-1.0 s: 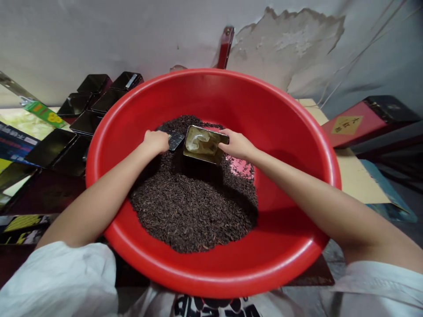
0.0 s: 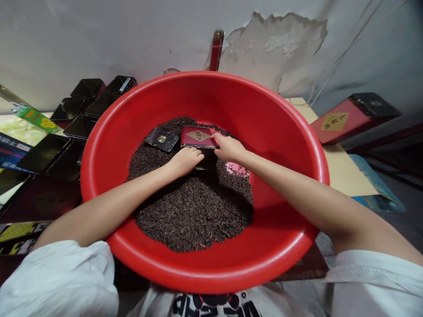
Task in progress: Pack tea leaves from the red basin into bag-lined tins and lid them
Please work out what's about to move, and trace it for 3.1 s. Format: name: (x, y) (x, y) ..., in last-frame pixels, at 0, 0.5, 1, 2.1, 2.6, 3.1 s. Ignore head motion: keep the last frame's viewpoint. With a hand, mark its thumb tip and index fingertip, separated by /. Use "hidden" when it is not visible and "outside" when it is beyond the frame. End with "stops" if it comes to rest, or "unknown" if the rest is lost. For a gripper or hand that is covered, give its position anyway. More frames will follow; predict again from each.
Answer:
translucent plastic liner bag: (201, 154) (202, 162) (193, 152) (199, 143) (204, 150) (204, 140)
left hand: (197, 159)/(198, 161) (206, 171)/(203, 152) (189, 133)/(196, 142) (184, 136)/(184, 136) (189, 146)/(187, 151) (189, 164)/(186, 136)

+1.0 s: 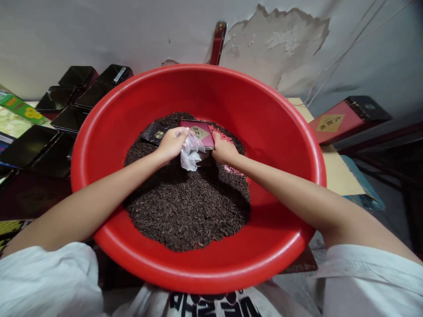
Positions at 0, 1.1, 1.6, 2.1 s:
translucent plastic liner bag: (192, 150) (198, 140) (203, 147) (203, 137)
left hand: (188, 129)/(195, 139) (183, 133)/(183, 133) (187, 143)/(185, 148) (187, 161)/(184, 133)

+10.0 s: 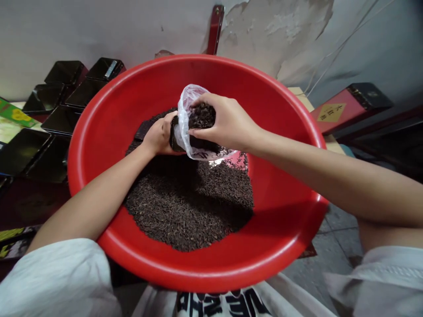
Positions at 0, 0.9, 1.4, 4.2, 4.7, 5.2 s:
red and black rectangular tea tin: (183, 135) (190, 126) hidden hidden (213, 139) (216, 133)
black rectangular tin lid: (143, 132) (143, 132) (143, 132) (143, 132) (156, 133) (158, 94)
translucent plastic liner bag: (193, 123) (185, 94) (207, 112) (200, 119) (228, 99) (230, 99)
left hand: (186, 154)/(182, 117) (188, 137)/(165, 107) unknown
right hand: (189, 133)/(192, 113) (211, 130)/(212, 128) (236, 104)/(242, 116) unknown

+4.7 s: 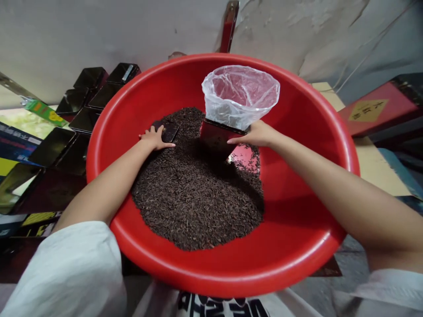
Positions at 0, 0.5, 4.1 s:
red and black rectangular tea tin: (222, 138) (225, 133) (216, 131)
black rectangular tin lid: (165, 132) (168, 93) (177, 135)
translucent plastic liner bag: (239, 97) (241, 97) (217, 119)
left hand: (175, 145)/(164, 124) (174, 95)/(176, 98) (203, 185)/(202, 166)

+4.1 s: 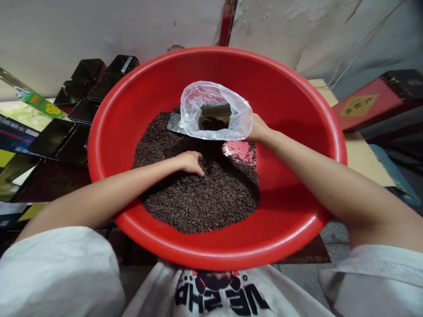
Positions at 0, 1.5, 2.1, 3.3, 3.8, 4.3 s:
translucent plastic liner bag: (215, 111) (210, 113) (206, 125) (220, 105) (210, 130) (210, 122)
left hand: (202, 176)/(201, 159) (204, 187)/(197, 160) (218, 181)/(217, 171) (207, 121)/(209, 120) (214, 186)/(216, 153) (219, 180)/(206, 172)

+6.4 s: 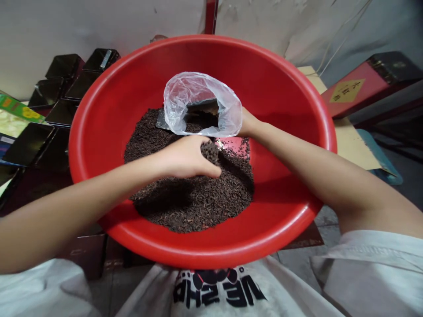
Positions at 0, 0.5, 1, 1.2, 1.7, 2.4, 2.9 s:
translucent plastic liner bag: hidden (202, 98) (199, 108) (194, 129) (197, 128) (198, 121) (197, 115)
handful of dark tea leaves: (210, 152) (209, 92) hidden hidden hidden hidden hidden
left hand: (217, 171)/(213, 160) (218, 108)/(215, 89) (216, 202)/(217, 163) (222, 192)/(211, 154) (217, 192)/(213, 176) (208, 131)/(205, 105) (226, 189)/(218, 158)

